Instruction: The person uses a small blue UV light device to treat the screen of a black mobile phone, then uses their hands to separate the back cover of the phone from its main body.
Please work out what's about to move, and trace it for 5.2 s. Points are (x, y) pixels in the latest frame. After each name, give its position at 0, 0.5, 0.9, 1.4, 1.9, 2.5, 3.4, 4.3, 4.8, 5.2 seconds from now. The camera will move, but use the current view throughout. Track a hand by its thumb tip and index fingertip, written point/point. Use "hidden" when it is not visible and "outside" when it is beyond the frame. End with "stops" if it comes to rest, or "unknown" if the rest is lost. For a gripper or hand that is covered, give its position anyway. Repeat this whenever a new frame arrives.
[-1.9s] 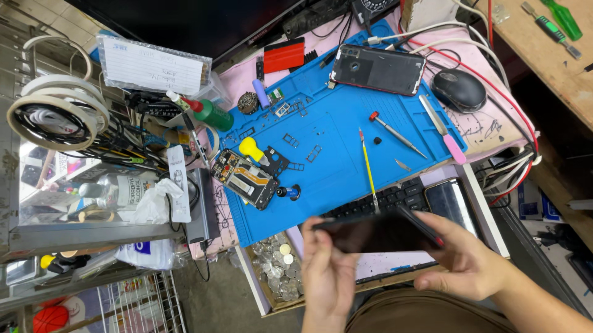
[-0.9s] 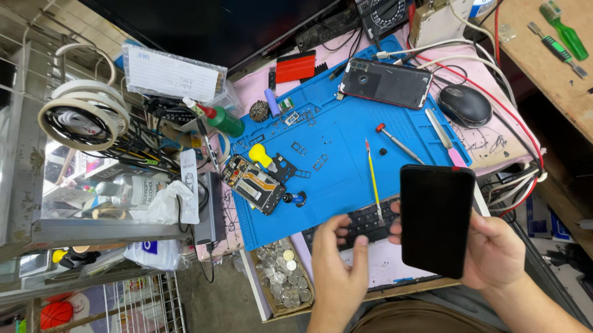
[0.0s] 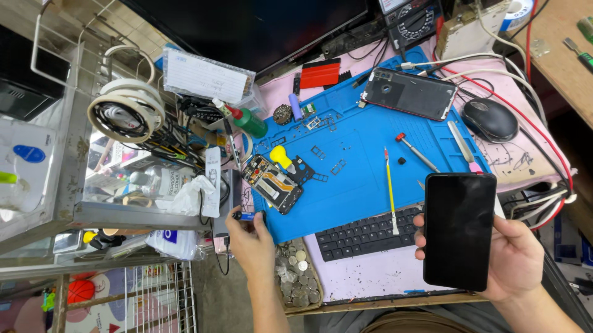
black smartphone with teal wallpaper: (459, 231) (448, 232) (442, 237) (441, 239) (440, 242) (443, 249) (460, 268) (440, 272) (445, 277) (443, 280)
small blue UV light: (247, 216) (240, 213) (238, 214) (241, 205) stops
black SIM card tray: (321, 178) (321, 178) (321, 178) (321, 178) (321, 178) (321, 175) (363, 213) (382, 235) (396, 251) (399, 256)
left hand: (258, 215)/(239, 208) (254, 214)/(221, 206) (248, 216)/(216, 209) (246, 209)/(219, 201) (246, 215)/(214, 208) (312, 186)/(315, 171) (353, 218)/(354, 207) (382, 249)/(376, 223) (385, 267)/(385, 259) (385, 271)/(387, 263)
right hand: (499, 218)/(436, 196) (487, 225)/(426, 198) (480, 228)/(420, 199) (485, 237)/(419, 203) (487, 239)/(416, 207) (489, 244)/(418, 213) (490, 234)/(437, 236) (468, 241)/(411, 252) (459, 242)/(423, 273) (459, 246)/(426, 286)

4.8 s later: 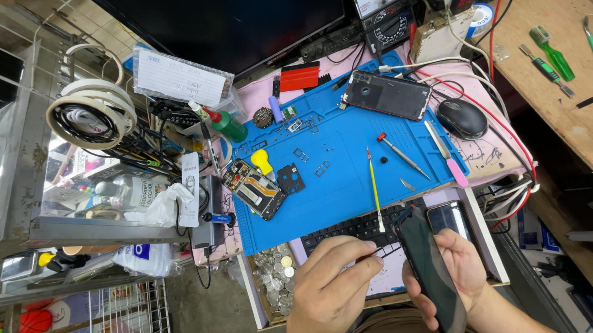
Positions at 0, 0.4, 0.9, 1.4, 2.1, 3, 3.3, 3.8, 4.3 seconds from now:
black smartphone with teal wallpaper: (430, 271) (429, 274) (422, 273) (421, 280) (418, 291) (403, 272) (395, 262) (400, 272) (398, 262)
black SIM card tray: (386, 250) (389, 254) (376, 260) (384, 266) hidden hidden hidden hidden hidden
left hand: (377, 267)/(378, 259) (377, 271)/(380, 263) (360, 274)/(366, 272) (366, 267)/(369, 228) (370, 262)/(412, 227) (376, 236)/(378, 232) (383, 263)/(379, 249) (395, 275)/(385, 255) (383, 280)/(384, 261)
right hand: (440, 236)/(410, 269) (440, 240)/(414, 282) (447, 242)/(396, 259) (435, 247)/(392, 268) (423, 263)/(391, 265) (425, 247)/(382, 251) (421, 275)/(404, 246) (419, 281)/(414, 263) (448, 235)/(438, 231)

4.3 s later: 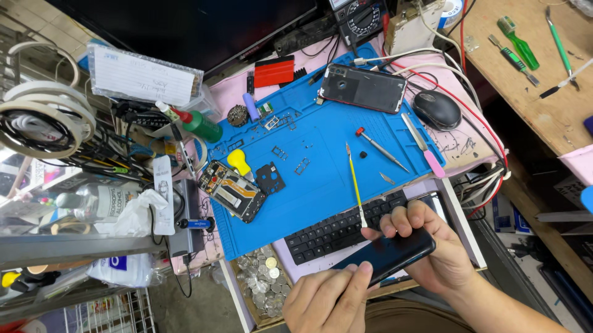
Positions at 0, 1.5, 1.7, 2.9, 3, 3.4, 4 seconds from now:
black smartphone with teal wallpaper: (380, 260) (385, 277) (383, 277) (379, 254) (380, 251) (377, 251) (421, 217)
left hand: (367, 279)/(366, 261) (368, 296)/(369, 277) (373, 302)/(387, 280) (355, 275)/(346, 245) (347, 276)/(339, 253) (340, 269)/(334, 253) (314, 198)/(313, 189)
right hand: (427, 229)/(417, 225) (412, 299)/(407, 276) (410, 291)/(406, 271) (407, 236)/(398, 225) (411, 230)/(402, 219) (409, 221)/(398, 209) (464, 198)/(400, 193)

